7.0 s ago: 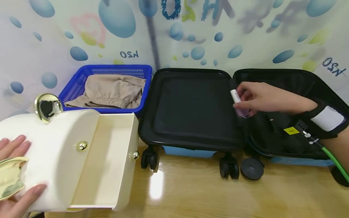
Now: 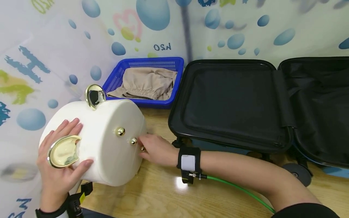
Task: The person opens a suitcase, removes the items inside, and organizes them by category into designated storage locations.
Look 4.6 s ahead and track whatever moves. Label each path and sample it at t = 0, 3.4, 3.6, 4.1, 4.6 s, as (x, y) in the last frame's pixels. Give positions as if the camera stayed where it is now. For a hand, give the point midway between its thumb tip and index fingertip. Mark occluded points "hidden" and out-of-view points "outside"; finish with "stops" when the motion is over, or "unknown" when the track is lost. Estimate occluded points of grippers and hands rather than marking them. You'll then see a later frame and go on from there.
small round green tin: hidden outside (264, 88) (141, 152) (148, 156)
cream lower drawer with gold knob: (141, 151) (148, 157) stops
right hand: (144, 149) (343, 92) (265, 93) (148, 150) (157, 154)

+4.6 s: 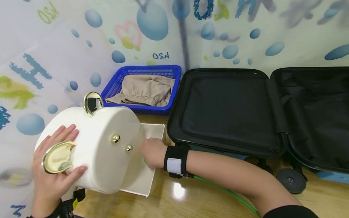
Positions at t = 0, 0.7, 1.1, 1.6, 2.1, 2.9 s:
cream lower drawer with gold knob: (146, 160) (146, 160) (146, 160) (144, 158) (138, 157) hidden
right hand: (154, 159) (153, 158) (169, 164) (163, 160) (153, 156) unknown

